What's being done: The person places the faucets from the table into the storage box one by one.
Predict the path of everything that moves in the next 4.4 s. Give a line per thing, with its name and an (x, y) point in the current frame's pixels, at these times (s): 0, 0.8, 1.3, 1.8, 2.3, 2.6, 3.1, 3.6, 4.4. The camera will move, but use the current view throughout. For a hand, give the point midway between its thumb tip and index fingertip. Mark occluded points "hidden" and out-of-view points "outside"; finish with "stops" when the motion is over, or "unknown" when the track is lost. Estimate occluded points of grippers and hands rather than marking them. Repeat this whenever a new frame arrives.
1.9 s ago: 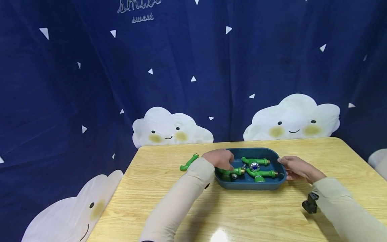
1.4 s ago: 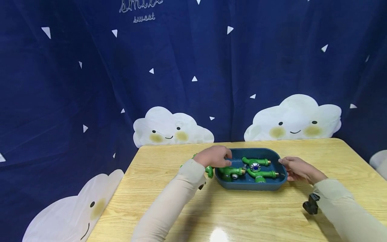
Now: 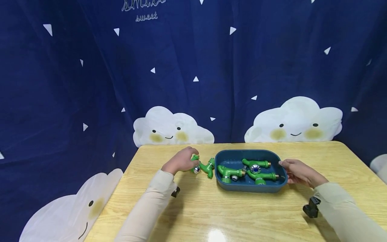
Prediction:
left hand: (201, 159) (196, 162) (198, 165) (195, 171) stops

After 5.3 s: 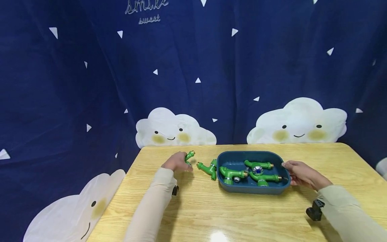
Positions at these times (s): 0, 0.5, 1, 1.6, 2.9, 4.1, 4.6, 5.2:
green faucet with chrome knob: (188, 158) (188, 158) (193, 155) (198, 153) (210, 157) (217, 157) (225, 155) (230, 156)
left hand: (192, 166) (193, 164) (198, 163) (204, 160) (215, 162) (222, 162) (230, 158) (234, 159)

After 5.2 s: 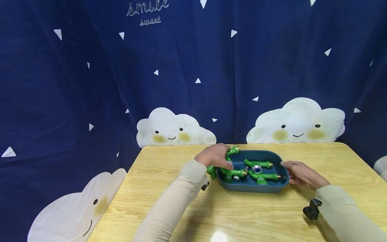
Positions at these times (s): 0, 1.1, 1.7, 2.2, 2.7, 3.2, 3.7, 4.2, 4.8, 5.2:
green faucet with chrome knob: (229, 155) (239, 157) (243, 158) (242, 160) stops
left hand: (233, 158) (241, 162) (245, 164) (244, 163) (241, 165) (241, 165) (241, 164) (240, 167) (240, 165) (241, 164)

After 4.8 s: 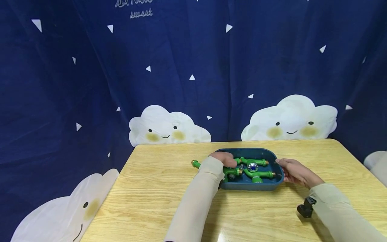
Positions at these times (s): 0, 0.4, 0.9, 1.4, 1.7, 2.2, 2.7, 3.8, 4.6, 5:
green faucet with brass tip: (197, 164) (197, 164) (197, 164) (197, 164) (197, 164) (197, 164) (197, 164) (206, 169) stops
left hand: (235, 164) (236, 162) (234, 163) (233, 157) (232, 155) (223, 150) (208, 152) (210, 162) (213, 167) (213, 167)

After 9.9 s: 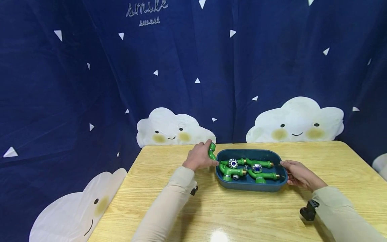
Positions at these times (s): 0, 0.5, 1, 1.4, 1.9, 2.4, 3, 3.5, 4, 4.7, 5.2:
green faucet with brass tip: (211, 153) (215, 152) (219, 152) (228, 152) (242, 153) (256, 158) (258, 162) (267, 166) hidden hidden (270, 171)
left hand: (217, 152) (221, 151) (224, 150) (233, 150) (248, 154) (261, 158) (263, 162) (271, 168) (273, 169) (272, 167) (266, 160)

